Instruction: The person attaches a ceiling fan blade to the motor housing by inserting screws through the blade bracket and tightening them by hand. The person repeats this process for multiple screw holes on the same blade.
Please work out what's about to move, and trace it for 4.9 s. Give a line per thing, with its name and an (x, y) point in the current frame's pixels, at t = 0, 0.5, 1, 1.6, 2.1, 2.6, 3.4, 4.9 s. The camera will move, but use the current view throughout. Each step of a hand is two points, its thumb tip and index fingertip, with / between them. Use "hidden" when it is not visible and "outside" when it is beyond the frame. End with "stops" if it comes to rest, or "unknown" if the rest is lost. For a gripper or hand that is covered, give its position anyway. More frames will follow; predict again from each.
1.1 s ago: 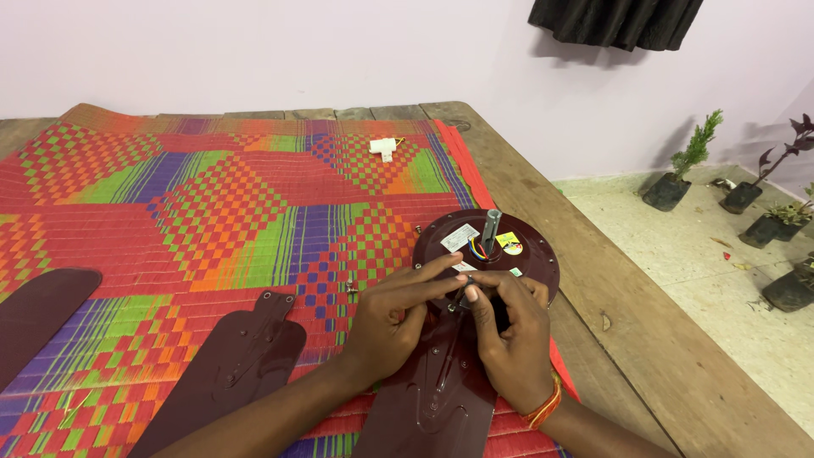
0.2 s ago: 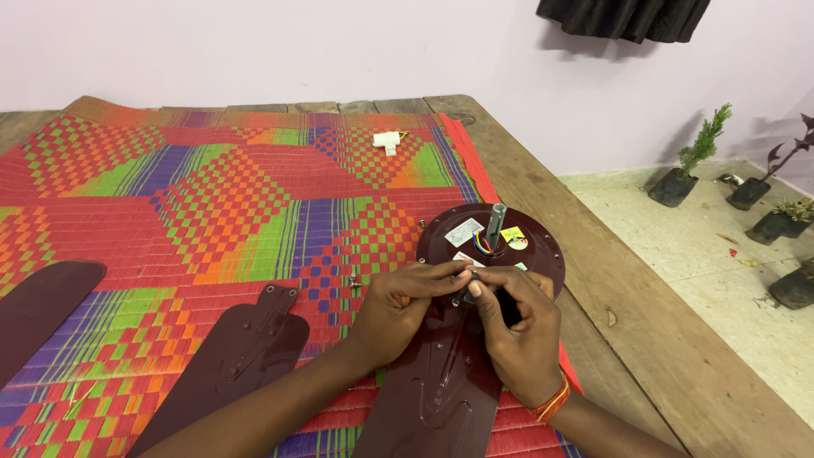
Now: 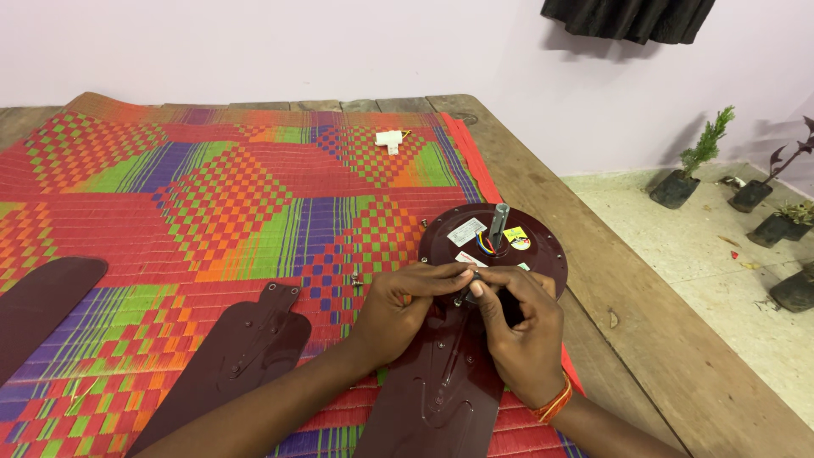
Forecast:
left hand: (439, 289)/(470, 276) (433, 295)/(472, 266) (432, 295)/(471, 266) (434, 294)/(471, 264) (435, 293)/(471, 262) (439, 290)/(473, 259) (430, 292)/(469, 257) (431, 285)/(459, 263)
right hand: (474, 287)/(472, 275) (480, 281)/(476, 265) (479, 280)/(477, 266) (476, 282)/(478, 262) (477, 285)/(482, 259) (476, 286)/(484, 260) (464, 286)/(477, 262) (473, 283)/(473, 267)

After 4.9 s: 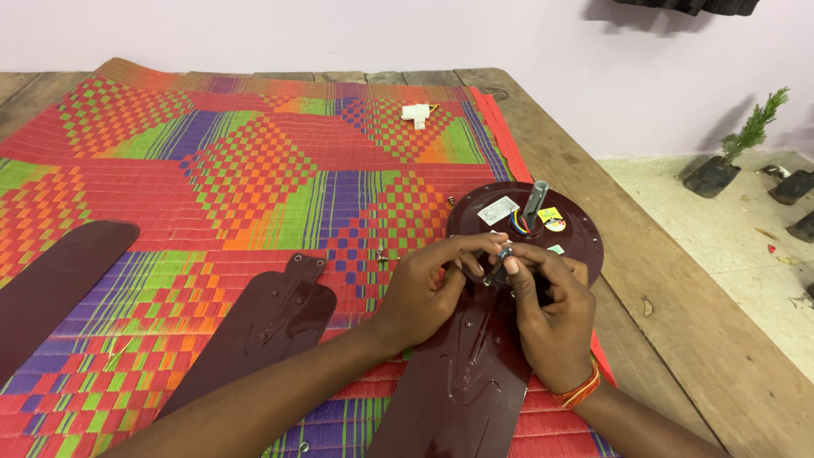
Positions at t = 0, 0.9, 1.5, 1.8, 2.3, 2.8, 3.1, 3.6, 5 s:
small blue-topped screwdriver: (504, 257) (504, 259) (508, 272) (504, 267) (502, 270) (501, 264) (498, 262) (497, 264) (535, 267)
left hand: (464, 265)/(495, 244) (461, 270)/(493, 253) (466, 269)/(495, 263) (466, 267)/(500, 253) (468, 265)/(504, 259) (466, 265)/(499, 254) (472, 263)/(500, 251) (473, 269)/(502, 249) (464, 275)/(496, 254)
right hand: (508, 265)/(508, 248) (509, 267)/(513, 263) (493, 276)/(503, 272) (495, 276)/(503, 270) (499, 274)/(501, 276) (499, 266)/(504, 274) (499, 265)/(502, 275) (488, 265)/(510, 282) (533, 272)/(521, 246)

